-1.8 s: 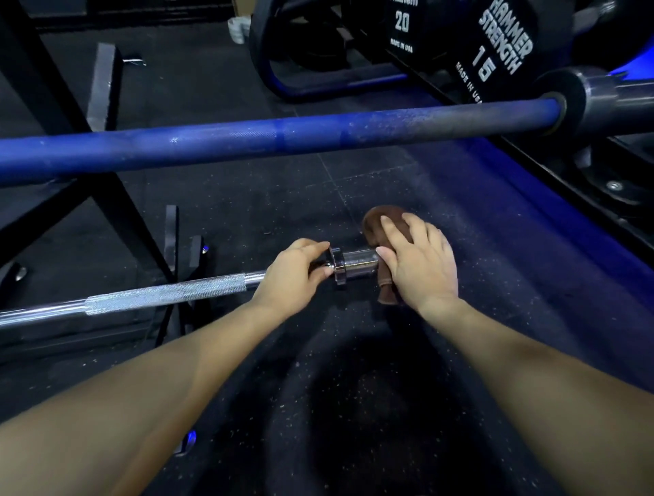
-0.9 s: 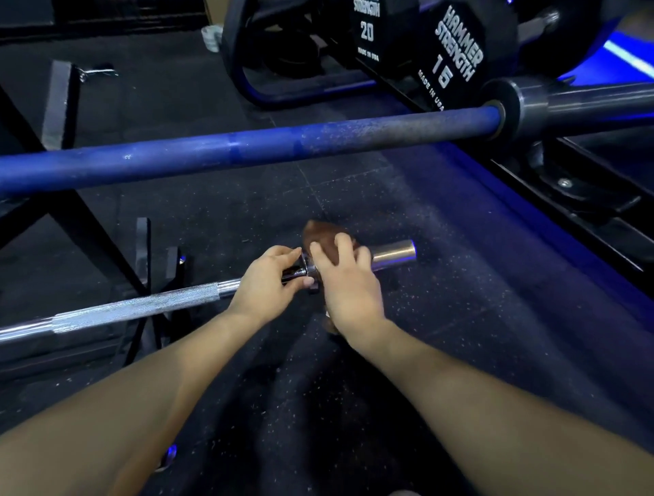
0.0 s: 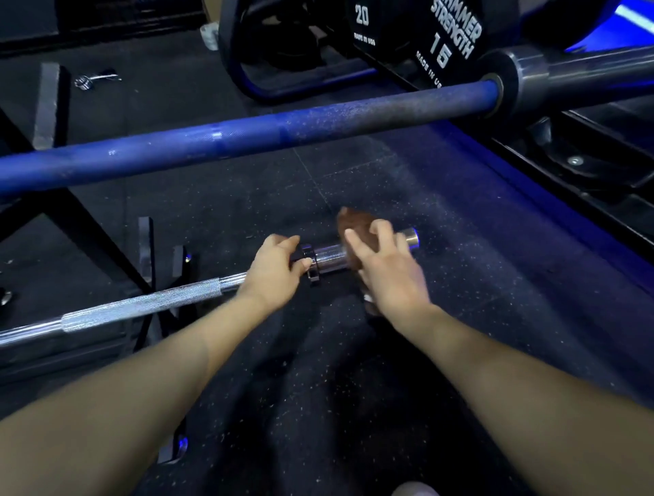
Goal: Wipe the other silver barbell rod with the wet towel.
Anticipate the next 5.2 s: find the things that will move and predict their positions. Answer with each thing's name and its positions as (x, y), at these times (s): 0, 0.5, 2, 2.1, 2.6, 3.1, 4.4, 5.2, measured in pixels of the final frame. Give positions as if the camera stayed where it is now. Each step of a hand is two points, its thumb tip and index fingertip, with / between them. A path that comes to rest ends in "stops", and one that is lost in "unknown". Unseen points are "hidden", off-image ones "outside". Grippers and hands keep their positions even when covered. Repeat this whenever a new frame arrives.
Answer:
brown towel: (357, 237) (327, 236) (335, 261) (329, 262) (405, 248) (410, 248) (377, 248) (418, 242)
left hand: (308, 258)/(296, 234) (317, 275)/(310, 242) (309, 252)/(295, 232) (306, 252)/(295, 232) (316, 273)/(301, 238) (318, 278)/(303, 234) (318, 278)/(304, 234) (317, 255)/(297, 233)
right hand: (372, 274)/(351, 226) (325, 267)/(316, 224) (324, 273)/(316, 251) (305, 267)/(322, 267) (399, 235)/(409, 224) (410, 257)/(423, 210) (386, 275)/(373, 218) (423, 269)/(429, 208)

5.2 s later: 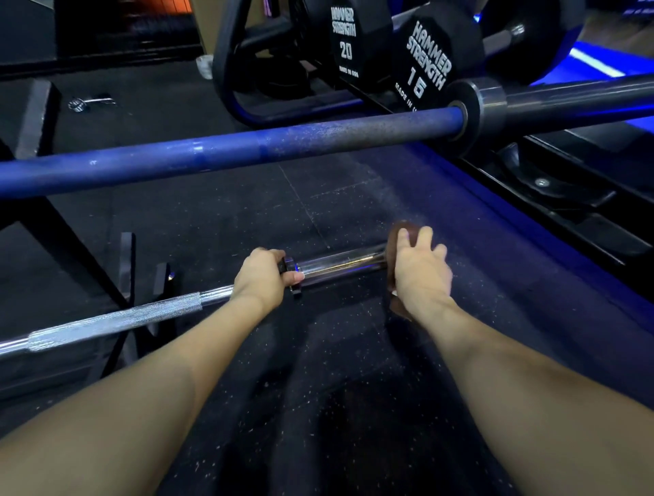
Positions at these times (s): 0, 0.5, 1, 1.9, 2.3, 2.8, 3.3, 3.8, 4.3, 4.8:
brown towel: (399, 258) (311, 263) (360, 259) (332, 281) (342, 264) (388, 282) (309, 303) (380, 269) (367, 299) (347, 314)
left hand: (300, 270)/(281, 249) (300, 272)/(278, 247) (298, 291)/(285, 243) (294, 267)/(280, 246) (296, 266)/(280, 238) (306, 279)/(288, 245) (292, 250)/(286, 249) (298, 290)/(288, 249) (302, 282)/(285, 244) (302, 284)/(284, 247)
right hand: (404, 285)/(409, 226) (308, 301)/(302, 241) (373, 289)/(359, 231) (330, 282)/(326, 235) (354, 284)/(338, 236) (392, 272)/(404, 233) (311, 294)/(307, 253) (380, 283)/(388, 228) (380, 277)/(404, 274) (344, 302)/(350, 269)

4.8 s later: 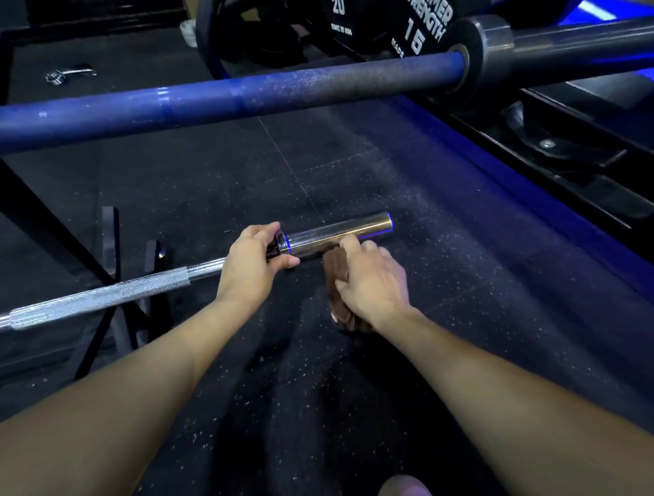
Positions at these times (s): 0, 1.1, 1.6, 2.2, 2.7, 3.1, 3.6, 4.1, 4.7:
brown towel: (340, 286) (280, 284) (279, 271) (334, 263) (467, 353) hidden (578, 361) outside hidden
left hand: (293, 256)/(274, 219) (244, 253)/(238, 223) (233, 247)/(244, 215) (227, 258)/(228, 228) (417, 176)/(423, 244) unknown
right hand: (337, 274)/(343, 240) (275, 258)/(288, 226) (278, 244)/(270, 222) (318, 242)/(318, 203) (441, 309)/(450, 131) unknown

